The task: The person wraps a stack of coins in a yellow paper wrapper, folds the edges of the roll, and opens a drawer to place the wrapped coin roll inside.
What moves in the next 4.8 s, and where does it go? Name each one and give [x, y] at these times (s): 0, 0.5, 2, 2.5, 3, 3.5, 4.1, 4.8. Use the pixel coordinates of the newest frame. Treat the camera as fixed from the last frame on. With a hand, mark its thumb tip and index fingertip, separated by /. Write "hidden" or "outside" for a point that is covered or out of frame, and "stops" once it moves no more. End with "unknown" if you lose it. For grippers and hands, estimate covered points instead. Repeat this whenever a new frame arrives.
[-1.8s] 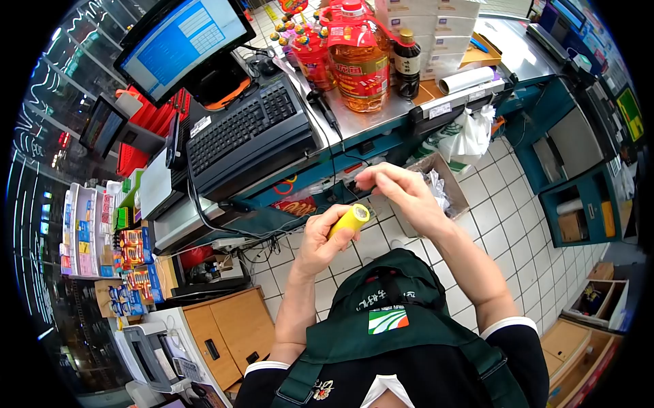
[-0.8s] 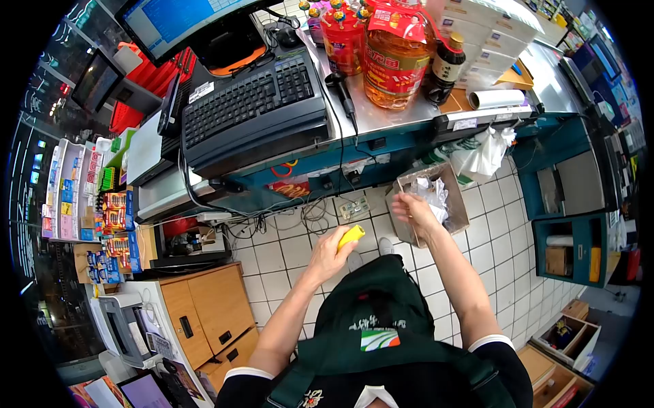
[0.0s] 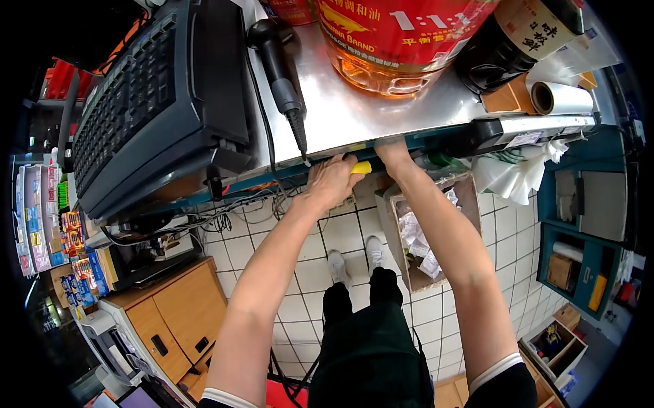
yellow paper coin roll: [360, 168] [356, 169] [349, 220] [322, 343] outside outside outside outside
left hand: [361, 178]/[352, 167] [356, 181]/[348, 170] [360, 213]/[362, 210] [286, 338]/[245, 299] outside outside outside outside
right hand: [366, 130]/[371, 121] [370, 147]/[367, 148] [389, 220]/[401, 189] [350, 343]/[381, 293] unknown

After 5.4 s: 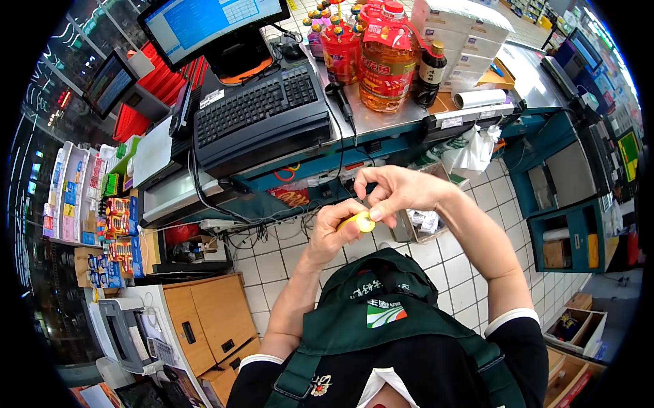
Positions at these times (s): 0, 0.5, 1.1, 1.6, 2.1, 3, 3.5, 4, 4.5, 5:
yellow paper coin roll: [357, 222] [340, 216] [357, 222] [337, 223] [365, 227] [473, 292] [560, 305] [576, 235] [583, 180] [589, 152]
left hand: [358, 225]/[367, 220] [327, 205]/[356, 197] [357, 225]/[366, 224] [323, 202]/[356, 192] [353, 210]/[368, 209] [481, 278]/[479, 274] [558, 306]/[561, 297] [576, 236]/[575, 230] [584, 177]/[583, 175] [590, 151]/[589, 150]
right hand: [369, 220]/[364, 201] [349, 202]/[345, 212] [358, 129]/[328, 120] [369, 222]/[368, 212] [367, 245]/[369, 232] [473, 288]/[472, 284] [559, 310]/[572, 283] [594, 221]/[579, 211] [595, 179]/[583, 172] [592, 147]/[588, 146]

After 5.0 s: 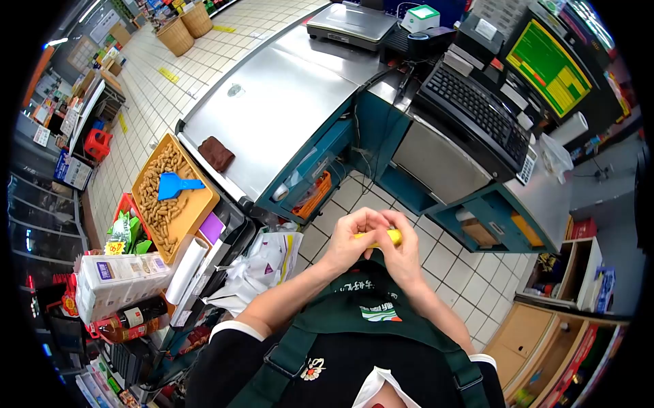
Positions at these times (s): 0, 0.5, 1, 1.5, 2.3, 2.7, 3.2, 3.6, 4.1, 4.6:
yellow paper coin roll: [379, 238] [350, 161] [329, 160] [313, 197] [320, 205] [328, 223] [335, 229] [334, 228] [330, 228] [325, 221]
teal drawer: [319, 163] [319, 163] hidden hidden [345, 192] [354, 194] stops
clear tray of banknotes with white label: hidden hidden hidden hidden [321, 180] [327, 188] [321, 192] stops
left hand: [383, 230]/[384, 222] [317, 139]/[328, 136] [336, 156]/[338, 158] [310, 194]/[320, 198] [320, 201]/[323, 208] [323, 217]/[331, 224] [331, 223]/[339, 228] [329, 224]/[337, 227] [325, 226]/[333, 227] [322, 217]/[327, 220]
right hand: [378, 229]/[380, 212] [358, 136]/[355, 154] [327, 149]/[330, 152] [321, 168]/[321, 170] [353, 193]/[350, 194] [337, 191]/[333, 190] [338, 197]/[332, 192] [322, 187]/[319, 184] [341, 193]/[334, 192] [334, 213]/[331, 214]

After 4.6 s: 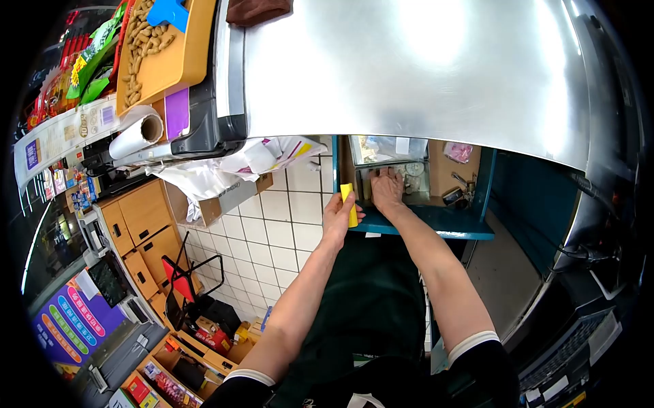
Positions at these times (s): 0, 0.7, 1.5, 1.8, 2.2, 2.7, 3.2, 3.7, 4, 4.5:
yellow paper coin roll: [348, 204] [375, 179] [373, 172] stops
left hand: [351, 192]/[354, 197] [380, 183]/[367, 184] [352, 179]/[350, 173] [352, 180]/[347, 169] [384, 183]/[380, 175] [371, 189]/[378, 181] [372, 190]/[376, 187] [392, 170]/[385, 174] [384, 167]/[377, 169] [373, 188]/[377, 181]
right hand: [376, 182]/[374, 176] [385, 185]/[382, 182] [422, 199]/[422, 194] [427, 198]/[429, 197] [424, 201]/[427, 200] stops

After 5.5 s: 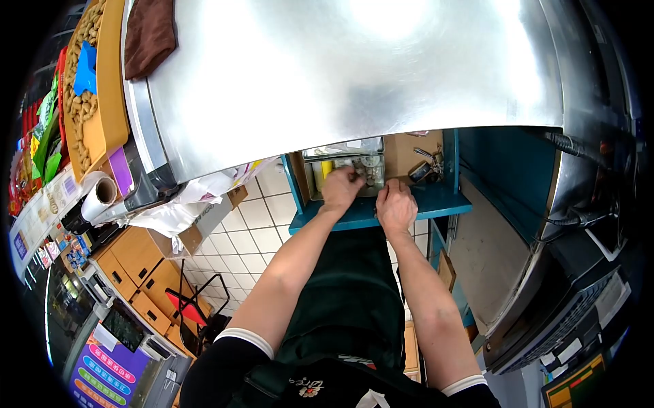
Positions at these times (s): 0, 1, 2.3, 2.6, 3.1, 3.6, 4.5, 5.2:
left hand: [362, 178]/[354, 172] [338, 175]/[340, 171] [349, 183]/[342, 179] [346, 182]/[343, 179] [335, 182]/[349, 175] [330, 179]/[348, 168] [366, 188]/[361, 182] [371, 185]/[360, 179]

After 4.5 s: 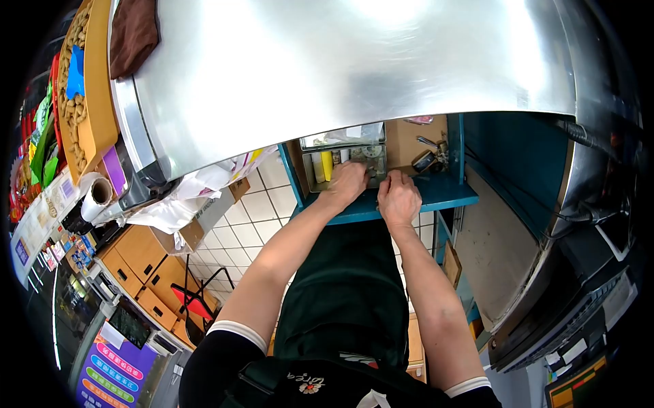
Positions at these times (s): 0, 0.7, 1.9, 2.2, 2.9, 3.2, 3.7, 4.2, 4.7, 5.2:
yellow paper coin roll: [327, 165] [327, 165] [327, 165] [327, 165] [330, 169] [319, 161] [346, 172] [357, 164] [353, 163] [344, 164]
left hand: [368, 178]/[363, 173] [374, 176]/[362, 170] [299, 188]/[289, 184] [299, 190]/[290, 187] [301, 191]/[293, 187] stops
right hand: [387, 179]/[392, 179] [388, 178]/[392, 179] [386, 175]/[392, 180] [352, 168]/[355, 165] [325, 154]/[334, 156] [315, 164]/[322, 157] [352, 160]/[357, 152] [359, 154]/[364, 152] [357, 161]/[363, 158] [345, 165]/[350, 148]

